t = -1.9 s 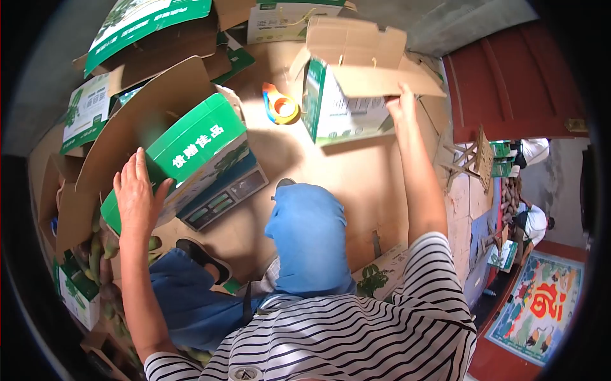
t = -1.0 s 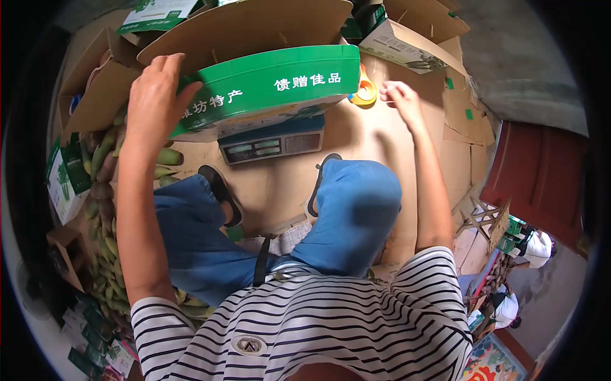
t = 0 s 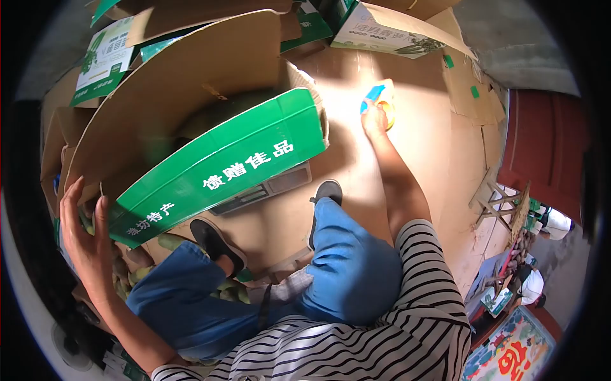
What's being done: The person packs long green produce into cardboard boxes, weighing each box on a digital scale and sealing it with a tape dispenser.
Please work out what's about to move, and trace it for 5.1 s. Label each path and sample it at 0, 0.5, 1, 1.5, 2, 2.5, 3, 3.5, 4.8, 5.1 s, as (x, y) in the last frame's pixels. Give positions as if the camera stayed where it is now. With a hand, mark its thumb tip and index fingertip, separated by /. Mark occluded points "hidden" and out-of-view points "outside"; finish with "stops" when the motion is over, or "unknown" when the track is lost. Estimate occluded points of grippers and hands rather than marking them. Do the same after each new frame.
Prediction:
green and white cardboard box filled with radishes: (200, 129) (200, 129) (200, 129) (190, 151) (195, 141) (204, 137) (203, 135) (208, 129) (197, 143) (223, 156)
yellow and blue tape dispenser: (380, 106) (409, 107) stops
left hand: (97, 200)/(79, 179) (108, 190)/(91, 171) (86, 197)/(76, 197) (70, 207)/(84, 207) (180, 221)/(139, 189) (182, 212)/(140, 181) (158, 207)/(125, 180) (147, 207)/(119, 185) (160, 262)/(148, 267) (180, 275)/(173, 282)
right hand: (365, 112)/(365, 102) (401, 96)/(407, 90) (369, 52)/(345, 50) (294, 101)/(291, 82) (222, 158)/(197, 133) (246, 180)/(209, 149) (329, 154)/(331, 135) (318, 134)/(321, 128) (196, 81)/(175, 37) (247, 82)/(259, 74)

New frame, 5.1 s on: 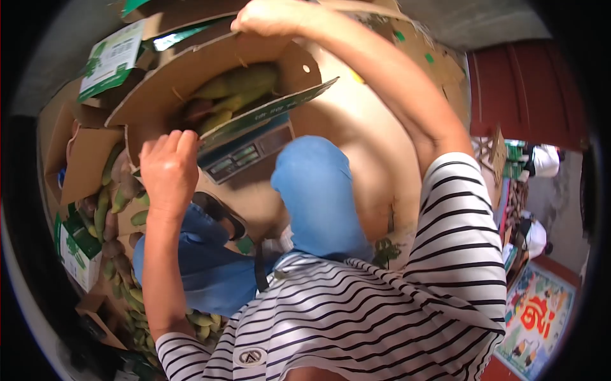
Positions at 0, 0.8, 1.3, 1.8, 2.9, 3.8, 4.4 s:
green and white cardboard box filled with radishes: (224, 100) (427, 202) (404, 214) stops
large green and white cardboard box: hidden hidden outside outside (198, 75) (203, 87) (206, 104)
left hand: (198, 142)/(192, 144) (445, 224)/(448, 222) (262, 96)/(260, 82) (237, 128)/(226, 121) (83, 108)/(84, 106) (124, 96)/(120, 93) (91, 112)/(101, 104)
right hand: (247, 31)/(252, 29) (465, 178)/(465, 178) (425, 143)/(418, 138) outside (170, 120)/(168, 117) (223, 120)/(210, 111) (244, 162)/(210, 118)

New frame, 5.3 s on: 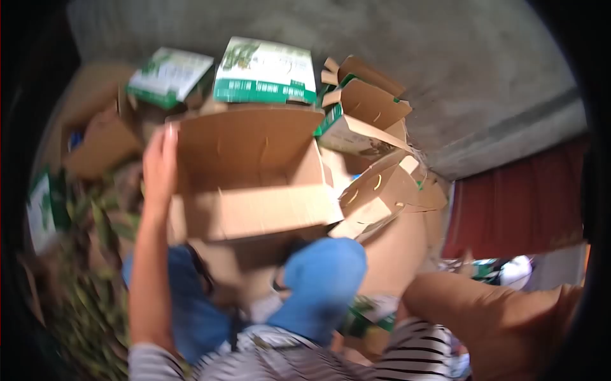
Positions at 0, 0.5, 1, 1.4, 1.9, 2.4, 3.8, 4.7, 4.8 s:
green and white cardboard box: (377, 200) (373, 203) (373, 198) (379, 209) (423, 220) (390, 38) (252, 68) stops
left hand: (171, 134)/(178, 132) (188, 134)/(193, 133) (208, 139)/(209, 136) (214, 138)/(215, 136) (211, 144)/(211, 141) (218, 151)/(217, 146) (254, 167)/(245, 158) (130, 284)/(127, 278) (131, 285)/(129, 280)
right hand: outside (404, 178)/(405, 171) (346, 175)/(347, 162) (359, 194)/(362, 192) (479, 205)/(476, 206) (368, 39)/(379, 36) outside (250, 230)/(233, 187) (251, 233)/(233, 188)

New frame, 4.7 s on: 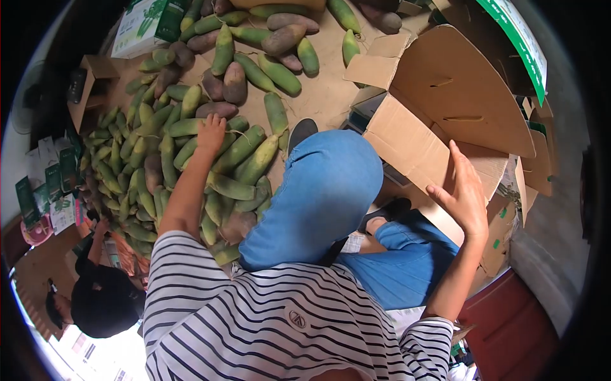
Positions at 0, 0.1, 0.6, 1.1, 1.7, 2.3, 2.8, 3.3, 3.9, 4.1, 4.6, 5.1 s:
green and white cardboard box: hidden hidden (415, 331) (415, 331) (415, 331) (431, 324) (483, 248) (470, 231) stops
long green radish: (189, 127) (189, 127) (203, 78) (425, 120) hidden hidden hidden hidden hidden hidden (421, 140) (421, 140)
left hand: (219, 127)/(220, 119) (219, 129)/(219, 122) (167, 89)/(166, 79) (455, 117)/(450, 104) (423, 158)/(438, 140) (426, 161)/(440, 145) (427, 162)/(442, 144) (428, 163)/(443, 144) (431, 164)/(447, 146) (437, 170)/(451, 151) (439, 164)/(452, 151) (440, 162)/(452, 147)
right hand: (434, 189)/(456, 141) (431, 191)/(454, 141) (431, 176)/(452, 150) (430, 163)/(437, 150) (474, 299)/(485, 302) (425, 328)/(424, 330) (485, 258)/(485, 259) (467, 243)/(463, 237) (488, 256)/(484, 252) (472, 245)/(473, 242) (468, 221)/(469, 217) (460, 216)/(462, 213)

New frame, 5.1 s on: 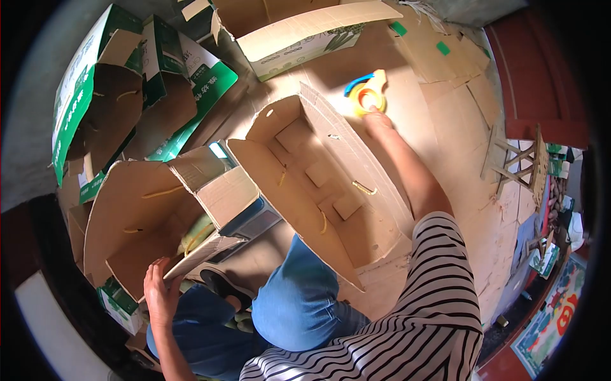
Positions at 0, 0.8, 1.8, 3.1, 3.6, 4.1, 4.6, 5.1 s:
yellow and blue tape dispenser: (368, 95) (416, 88) stops
large green and white cardboard box: (167, 224) (160, 222) (135, 304) (146, 263) (144, 259) (154, 264) (152, 263) (151, 257)
green and white cardboard box: (320, 186) (332, 146) (244, 154) stops
long green radish: hidden hidden outside (176, 312) (135, 309) hidden hidden hidden
long green radish: hidden hidden (197, 368) (197, 368) (197, 368) (197, 368) (174, 344) hidden
left hand: (179, 278)/(166, 260) (177, 279)/(163, 264) (151, 310)/(133, 304) (188, 323)/(174, 325) (159, 270)/(140, 250) (211, 335)/(204, 327) (184, 341)/(169, 337) (147, 326)/(130, 316)
right hand: (369, 117)/(369, 109) (367, 113)/(366, 105) outside (184, 282)/(170, 278) (176, 277)/(173, 271) (177, 280)/(172, 271) (176, 278)/(173, 272) (173, 275)/(170, 265)

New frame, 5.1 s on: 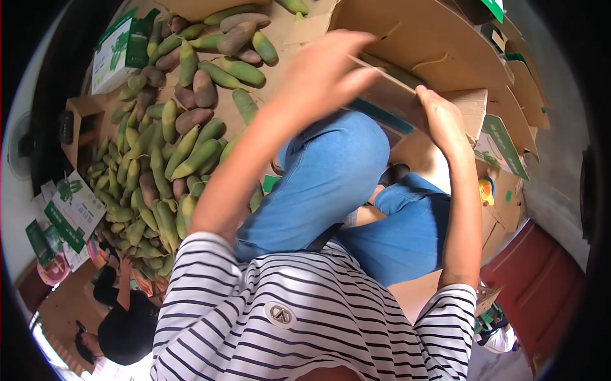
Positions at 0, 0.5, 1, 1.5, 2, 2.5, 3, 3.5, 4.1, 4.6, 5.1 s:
large green and white cardboard box: (415, 67) (397, 75) (406, 69) (403, 71) (398, 79) (422, 70) (399, 74) (408, 77) (410, 59) (410, 72) (399, 71)
long green radish: hidden (187, 219) (213, 81) (279, 70) (345, 68) (398, 74) hidden hidden hidden hidden hidden
long green radish: hidden (205, 198) (205, 198) (205, 198) (197, 192) (313, 69) (411, 69) stops
long green radish: hidden (165, 223) (165, 223) (165, 223) (165, 223) (165, 223) (165, 223) (160, 216) (209, 98) (385, 74) hidden
left hand: (367, 76)/(360, 42) (198, 206)/(188, 198) (203, 91)/(169, 74) (235, 145)/(223, 134) (212, 198)/(204, 205) (301, 110)/(278, 70) (234, 147)/(221, 135) (175, 221)/(162, 222) (251, 96)/(228, 71) (235, 148)/(229, 132) (194, 172)/(187, 156)

